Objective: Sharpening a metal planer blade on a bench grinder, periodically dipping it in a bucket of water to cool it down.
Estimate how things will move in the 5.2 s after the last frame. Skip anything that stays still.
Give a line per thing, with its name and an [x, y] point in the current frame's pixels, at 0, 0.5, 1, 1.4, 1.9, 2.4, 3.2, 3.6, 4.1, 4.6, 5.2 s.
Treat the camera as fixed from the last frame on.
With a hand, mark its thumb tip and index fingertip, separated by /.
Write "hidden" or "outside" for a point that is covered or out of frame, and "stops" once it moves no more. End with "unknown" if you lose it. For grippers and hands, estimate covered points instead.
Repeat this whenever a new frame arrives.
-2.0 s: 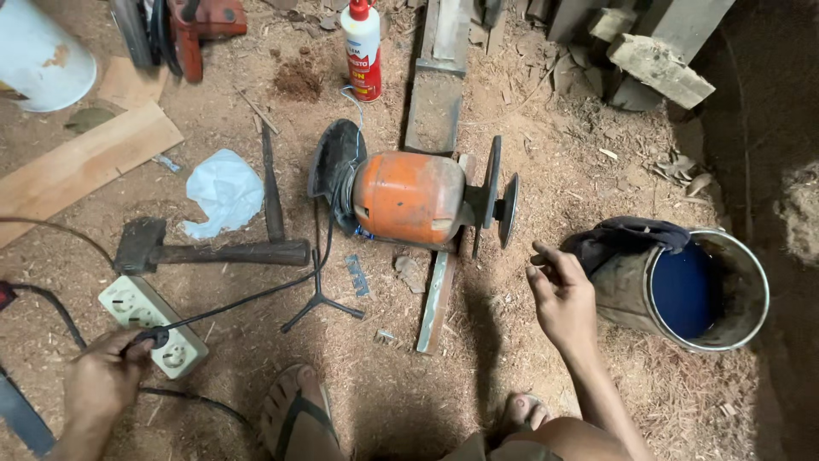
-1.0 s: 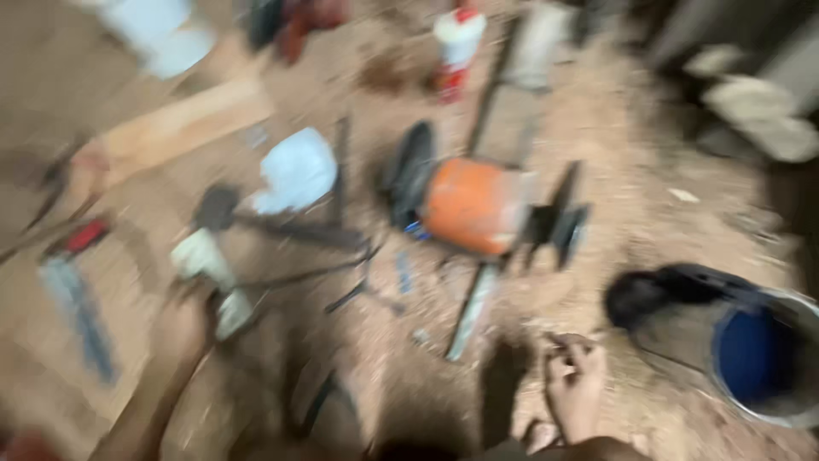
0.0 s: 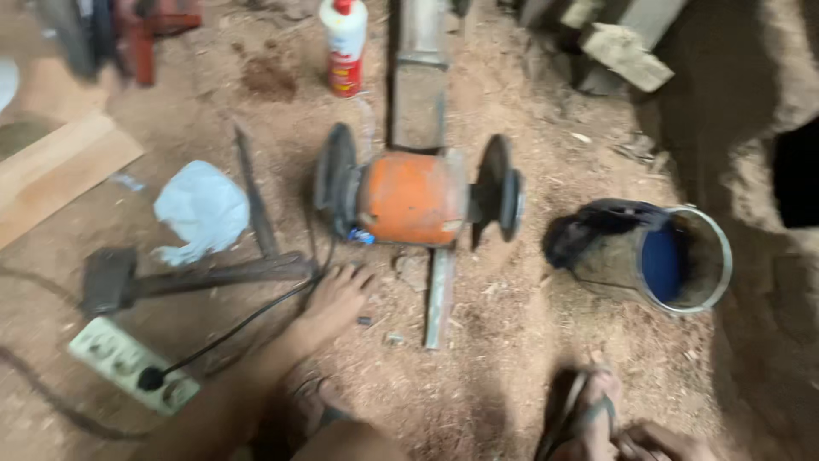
small metal planer blade: [363, 307] [520, 319] [679, 295] hidden hidden hidden hidden hidden [720, 259] [600, 314] [580, 304]
whetstone on a wooden board: [421, 64] [421, 64] [421, 64] [421, 64] [431, 67] [435, 62] [795, 95] [627, 320] [541, 345] [572, 343] [572, 343]
small dark stone piece: [568, 384] [528, 326] hidden hidden hidden hidden hidden hidden hidden hidden hidden
left hand: [354, 304]/[377, 274] [483, 330]/[467, 342] [578, 373]/[564, 384] [637, 226]/[637, 244] [451, 67]/[409, 54] [457, 67]/[422, 53] [813, 96]/[736, 61] [640, 345]/[548, 289] [566, 351]/[510, 305] [531, 335]/[540, 352] [538, 352]/[542, 333]
right hand: [620, 446]/[613, 448] [525, 348]/[518, 334] [634, 266]/[626, 259] [652, 262]/[635, 248] [653, 265]/[631, 244] [650, 264]/[630, 246] [658, 262]/[653, 243] [651, 253]/[659, 245] [680, 256]/[668, 255] [574, 320]/[574, 317] [567, 314]/[570, 313]

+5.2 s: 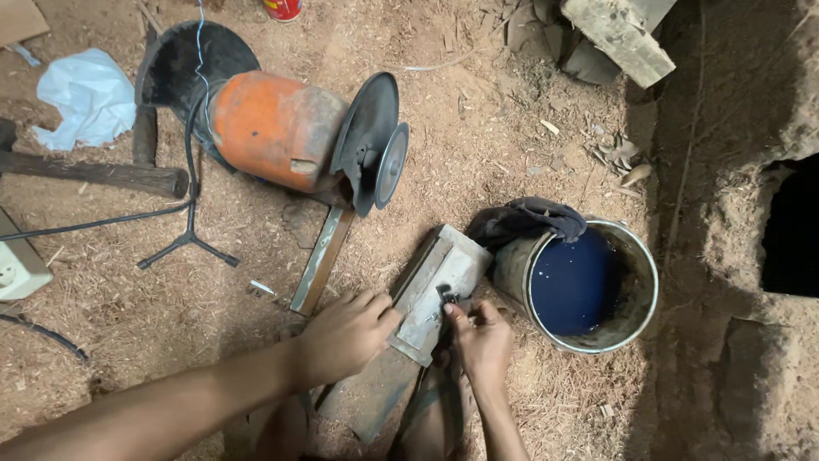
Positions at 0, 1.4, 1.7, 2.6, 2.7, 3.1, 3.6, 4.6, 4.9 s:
small metal planer blade: [449, 298] [451, 293] [450, 287] [447, 285] [463, 222] [450, 227] [455, 232] [557, 256] [598, 265]
left hand: [382, 338]/[396, 319] [394, 383]/[414, 347] [389, 385]/[411, 348] [388, 377]/[409, 339] [390, 368]/[411, 335] [382, 371]/[408, 339] [379, 374]/[410, 341] [458, 254]/[486, 290] [508, 222]/[534, 245]
right hand: [450, 311]/[454, 311] [454, 298]/[457, 263] [458, 302]/[454, 265] [455, 295]/[454, 260] [461, 246]/[463, 214] [453, 257]/[451, 224] [462, 269]/[458, 230] [577, 279]/[568, 282] [579, 266]/[588, 276]

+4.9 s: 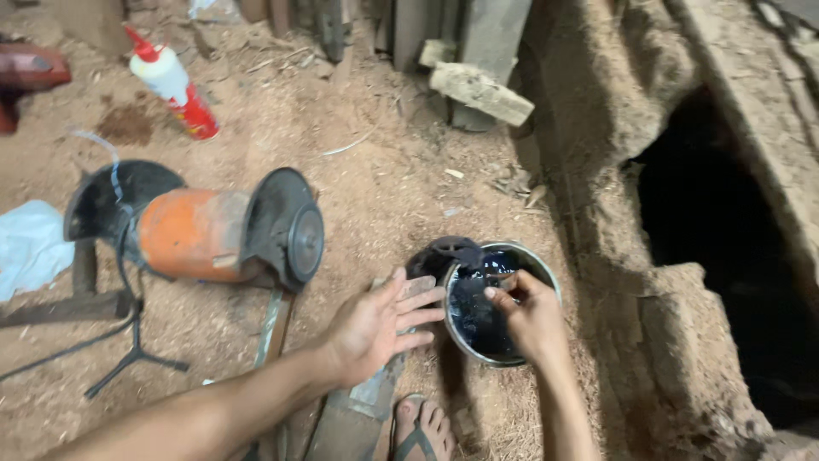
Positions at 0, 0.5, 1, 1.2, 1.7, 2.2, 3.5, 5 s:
small metal planer blade: [500, 286] [479, 277] [508, 284] [517, 284] [546, 284] [512, 282] [505, 297] [495, 292]
left hand: [399, 269]/[437, 282] [480, 280]/[485, 270] [466, 259]/[469, 269] [474, 281]/[483, 272] [535, 293]/[524, 313] [500, 282]/[497, 293] [510, 307]/[502, 301] [491, 275]/[494, 286]
right hand: [486, 291]/[495, 297] [485, 283]/[489, 299] [497, 282]/[509, 274] [494, 314]/[504, 295] [537, 287]/[539, 292] [512, 283]/[521, 288] [521, 291]/[516, 305] [498, 292]/[499, 302]

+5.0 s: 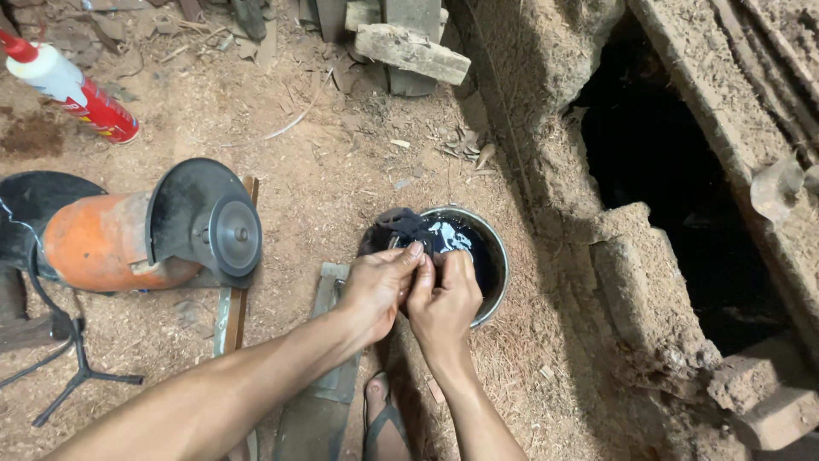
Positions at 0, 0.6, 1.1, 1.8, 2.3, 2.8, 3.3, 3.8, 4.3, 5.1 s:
small metal planer blade: [427, 259] [431, 249] [458, 253] [457, 250] [456, 249] [448, 250] [451, 247] [455, 243] hidden hidden
dark blue rag: [397, 230] [397, 230] [397, 230] [397, 230] [397, 230] [397, 230] [397, 230] [397, 230] [410, 221] [446, 257]
left hand: [422, 241]/[429, 252] [418, 232]/[437, 250] [406, 219]/[434, 236] [413, 220]/[418, 259] [446, 276]/[437, 289] [436, 273]/[431, 277] [439, 274]/[433, 283] [441, 269]/[439, 266] [378, 246]/[399, 205] [376, 264]/[384, 226]
right hand: [429, 258]/[431, 268] [433, 254]/[436, 264] [457, 248]/[457, 255] [437, 282]/[446, 245] [451, 248]/[454, 252] [444, 251]/[448, 248] [446, 267]/[448, 248] [446, 243]/[444, 242] [408, 226]/[415, 232] [432, 286]/[423, 272]

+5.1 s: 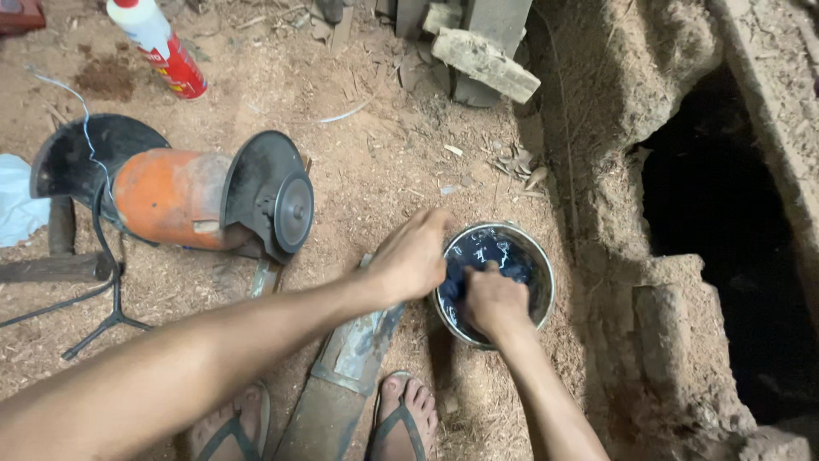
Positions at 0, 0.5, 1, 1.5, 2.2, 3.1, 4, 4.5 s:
metal water bucket: [493, 284] [479, 268] [426, 185] [384, 188] [394, 181] stops
dark blue rag: [484, 270] [499, 242] [461, 174] [403, 163] [336, 195] [408, 186] [314, 192] [332, 193]
left hand: [435, 266]/[447, 230] [445, 293]/[441, 292] [409, 226]/[407, 225] [398, 249]/[393, 255] [321, 297]/[322, 310] [354, 336]/[359, 316] [388, 397]/[355, 377] outside/[476, 387]
right hand: [471, 297]/[462, 281] [488, 253]/[500, 230] [451, 156]/[475, 161] [363, 171]/[382, 148] [321, 243]/[320, 220] [403, 174]/[379, 166] [329, 215]/[299, 179] [350, 241]/[324, 199]

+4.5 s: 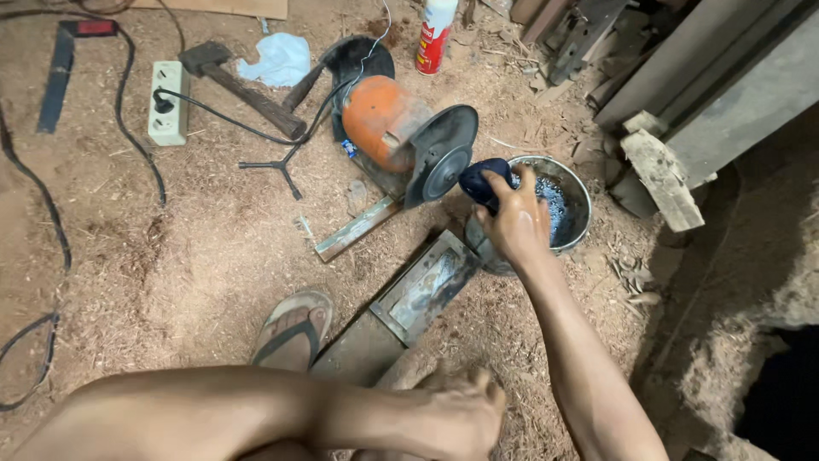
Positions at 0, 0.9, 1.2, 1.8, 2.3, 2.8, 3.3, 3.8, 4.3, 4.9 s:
metal water bucket: [534, 213] [534, 213] [534, 213] [534, 213] [534, 213] [534, 213] [534, 213] [551, 191] [534, 185] [531, 181]
dark blue rag: [485, 181] [491, 167] [491, 173] [499, 160] [499, 152] [489, 157] [503, 158] [524, 170] [502, 153] [475, 155]
left hand: [455, 459]/[500, 385] [445, 317]/[457, 251] [449, 304]/[453, 240] [453, 296]/[456, 241] [471, 284]/[457, 232] [450, 329]/[444, 258] [471, 328]/[456, 271] [551, 207]/[514, 222] [532, 218]/[524, 216] [524, 217]/[523, 223]
right hand: [480, 214]/[486, 173] [472, 179]/[523, 161] [482, 216]/[504, 204] [491, 192]/[513, 182] [497, 185]/[518, 186] [514, 175]/[522, 168] [542, 157]/[548, 160] [543, 179]/[531, 160] [510, 160]/[510, 129] [481, 177]/[489, 148]

